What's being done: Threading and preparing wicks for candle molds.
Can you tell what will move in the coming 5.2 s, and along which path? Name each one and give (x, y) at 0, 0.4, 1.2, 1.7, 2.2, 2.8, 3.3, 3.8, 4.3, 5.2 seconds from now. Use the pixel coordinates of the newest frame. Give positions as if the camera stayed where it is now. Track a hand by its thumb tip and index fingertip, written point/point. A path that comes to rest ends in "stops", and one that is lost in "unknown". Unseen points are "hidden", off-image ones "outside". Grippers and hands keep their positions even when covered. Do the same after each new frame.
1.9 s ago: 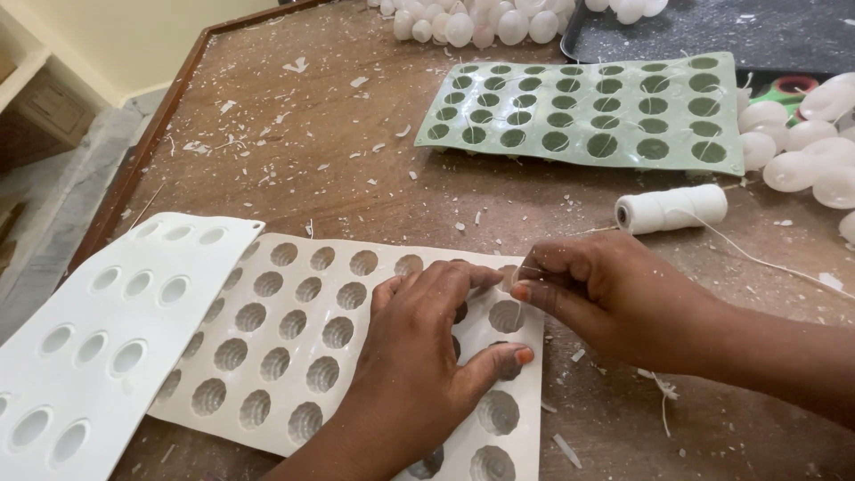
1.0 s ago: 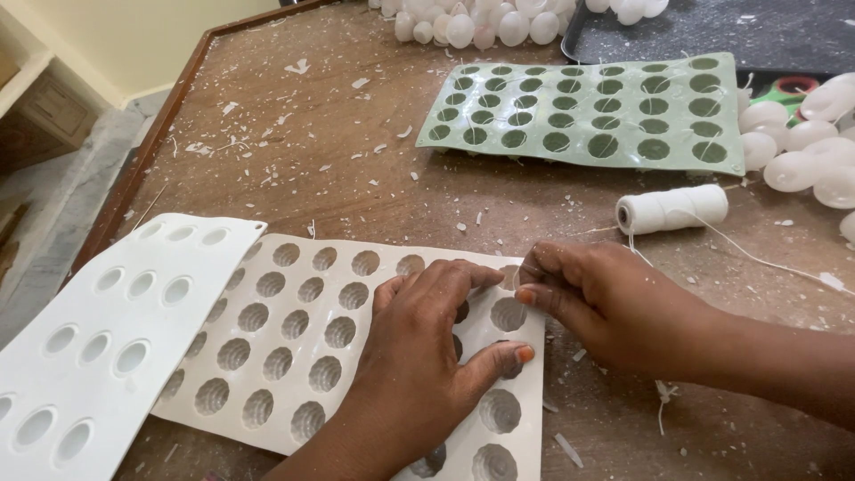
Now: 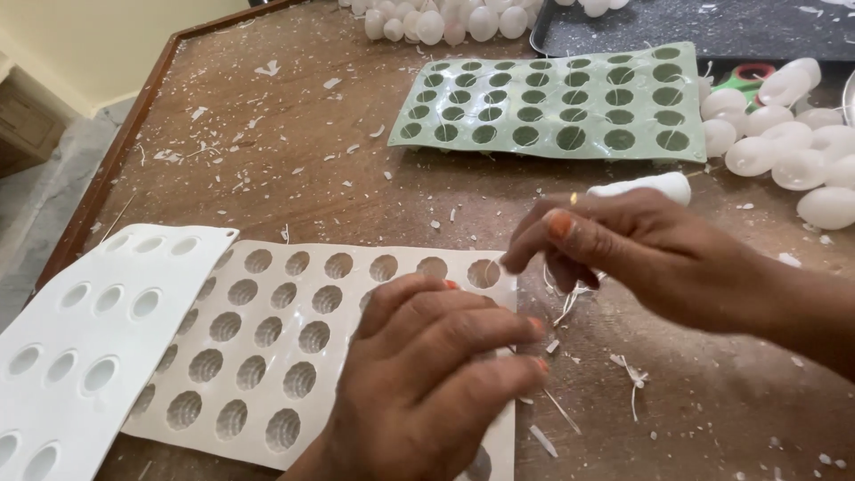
long metal needle: (545, 387) (453, 308) (508, 351) hidden hidden (494, 341) (514, 341) hidden hidden (509, 334)
single cut wick: hidden hidden (505, 274) (571, 204) (551, 222) (550, 244) (527, 266) (526, 274) (513, 302) (522, 296)
bunch of cut wicks: (568, 297) (557, 318) (538, 355) (551, 361) (547, 367) (580, 251) hidden hidden hidden hidden
left hand: (519, 372)/(525, 370) (457, 304)/(445, 259) (529, 337)/(523, 333) (546, 347)/(534, 327) (547, 342)/(528, 342) (496, 286)/(510, 281) (548, 342)/(540, 335) (504, 310)/(504, 317) (508, 319)/(511, 327) (507, 320)/(496, 269)
right hand: (555, 248)/(521, 285) (566, 332)/(580, 330) (530, 302)/(528, 315) (584, 167)/(568, 187) (562, 207)/(557, 225) (608, 237)/(613, 251) (551, 258)/(536, 271) (565, 247)/(554, 242) (532, 312)/(525, 303) (527, 290)/(520, 280)

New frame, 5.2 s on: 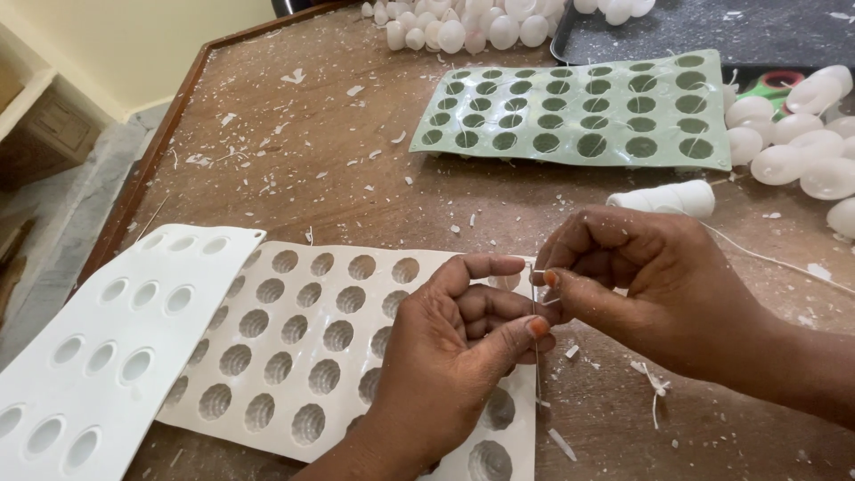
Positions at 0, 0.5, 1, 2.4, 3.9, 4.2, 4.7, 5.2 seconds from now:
single cut wick: (548, 297) (547, 297) (547, 296) (556, 304) (535, 379) (515, 379) (540, 351) (539, 287)
left hand: (534, 320)/(522, 270) (535, 321)/(523, 269) (539, 326)/(526, 271) (547, 330)/(531, 273) (535, 319)/(540, 313) (529, 311)/(542, 309) (532, 328)/(521, 284) (538, 329)/(519, 270)
right hand: (553, 291)/(545, 281) (551, 289)/(547, 278) (553, 293)/(549, 286) (562, 292)/(549, 289) (558, 319)/(562, 308) (558, 319)/(548, 313) (570, 280)/(554, 279) (560, 288)/(554, 293)

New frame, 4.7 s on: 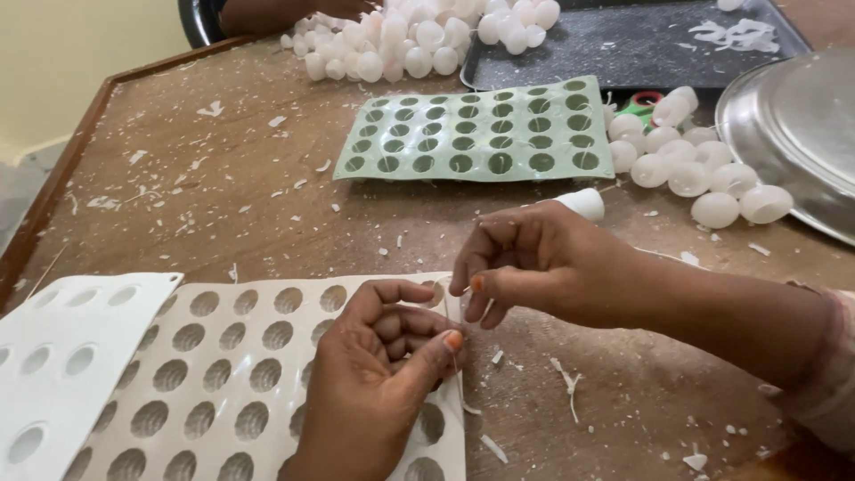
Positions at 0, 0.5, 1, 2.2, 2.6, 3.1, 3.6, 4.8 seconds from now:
single cut wick: (457, 361) (454, 300) (455, 296) (459, 293) (459, 293) (460, 293) (458, 294) (469, 330)
right hand: (479, 291)/(466, 292) (472, 300)/(468, 304) (470, 299)/(466, 299) (472, 300)/(465, 299) (472, 300)/(462, 297) (474, 299)/(462, 297) (472, 299)/(460, 297) (476, 287)/(449, 292)

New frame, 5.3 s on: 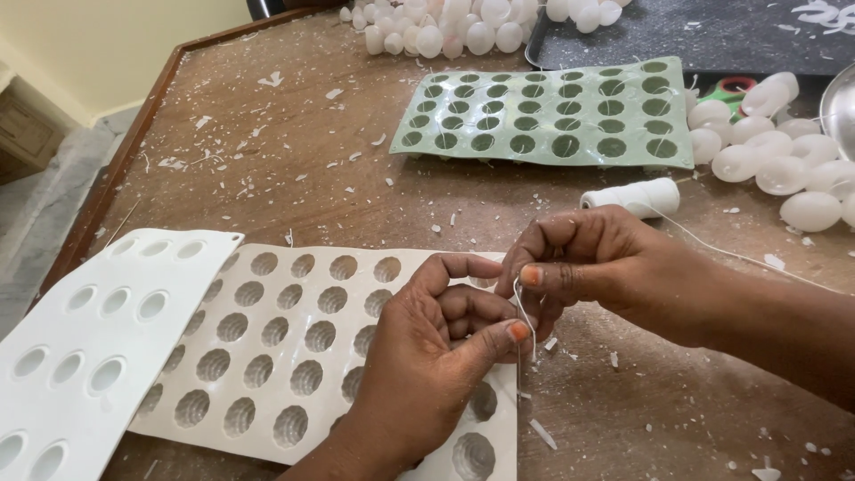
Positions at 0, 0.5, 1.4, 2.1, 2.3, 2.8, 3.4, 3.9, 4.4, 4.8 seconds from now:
beige silicone candle mold: (321, 358) (321, 358) (321, 358) (321, 358) (321, 358) (321, 358) (321, 358) (338, 350) (335, 340) (321, 334)
long metal needle: (518, 334) (516, 334) (515, 335) (515, 336) (517, 336) (517, 333) (549, 347) (599, 305) (522, 289) (516, 311)
single cut wick: (528, 317) (526, 316) (519, 317) (520, 314) (522, 316) (518, 304) (584, 294) (625, 288) (592, 303) (564, 317)
left hand: (519, 328)/(501, 276) (518, 327)/(502, 275) (512, 328)/(498, 275) (515, 329)/(501, 279) (515, 328)/(501, 278) (518, 333)/(495, 264) (533, 327)/(518, 261) (584, 424)/(484, 323) (444, 327)/(466, 308) (457, 335)/(462, 319)
right hand: (530, 282)/(515, 297) (533, 275)/(514, 284) (544, 279)/(511, 278) (538, 275)/(509, 282) (530, 282)/(516, 301) (538, 246)/(504, 275) (579, 311)/(597, 307) (652, 287)/(649, 289) (582, 314)/(566, 304) (594, 327)/(570, 320)

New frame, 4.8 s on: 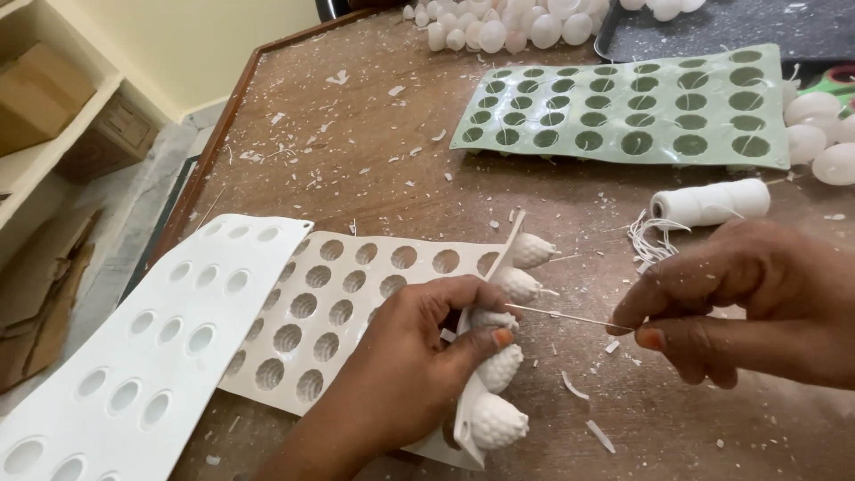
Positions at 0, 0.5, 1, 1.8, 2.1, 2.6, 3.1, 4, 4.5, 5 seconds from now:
beige silicone candle mold: (371, 331) (372, 329) (372, 333) (385, 329) (386, 332) (390, 331) (388, 333) (427, 343) (422, 331) (423, 335)
long metal needle: (568, 317) (570, 333) (570, 335) (573, 352) (558, 352) (562, 346) (549, 342) (536, 330) (530, 325) (540, 315)
single cut wick: (621, 326) (621, 342) (621, 345) hidden hidden hidden (588, 399) (709, 464) (586, 395) (619, 408)
left hand: (506, 339)/(511, 323) (503, 338)/(514, 327) (508, 340)/(517, 328) (526, 348)/(534, 333) (527, 352)/(538, 337) (526, 347)/(532, 333) (529, 353)/(541, 331) (592, 397)/(598, 381) (574, 365)/(575, 345) (583, 383)/(550, 370)
right hand: (656, 339)/(627, 330) (661, 363)/(640, 360) (656, 364)/(636, 360) (645, 383)/(623, 381) (605, 381)/(591, 373) (594, 373)/(637, 395) (557, 368)/(569, 371) (655, 421)/(671, 419) (585, 375)/(589, 369) (592, 324)/(574, 310)

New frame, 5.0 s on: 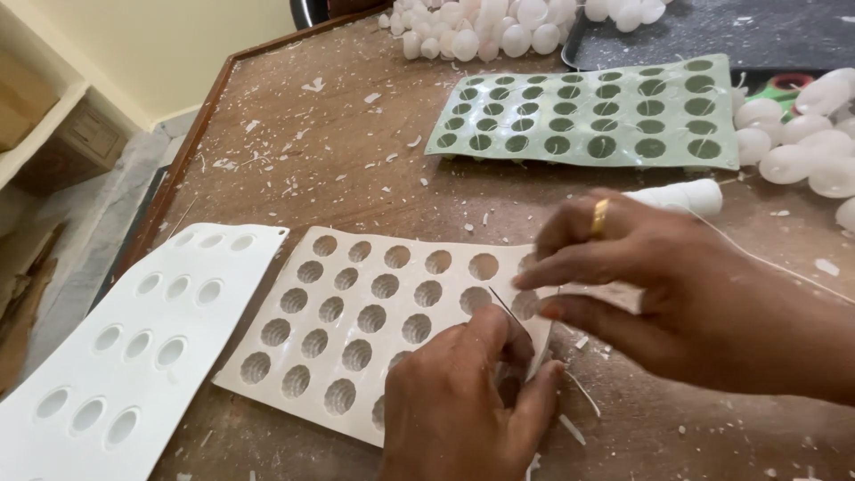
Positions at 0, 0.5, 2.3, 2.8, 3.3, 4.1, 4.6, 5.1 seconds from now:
beige silicone candle mold: (393, 331) (384, 328) (402, 297) stops
long metal needle: (508, 309) (490, 309) (562, 225) hidden hidden hidden hidden (503, 289)
left hand: (550, 373)/(519, 361) (557, 391)/(529, 372) (603, 426)/(576, 348) unknown
right hand: (557, 315)/(541, 302) (513, 328)/(525, 331) (578, 236)/(572, 245) (553, 170)/(559, 170) (575, 168)/(578, 171) (646, 223)/(629, 207) (636, 225)/(644, 216) (673, 240)/(676, 238)

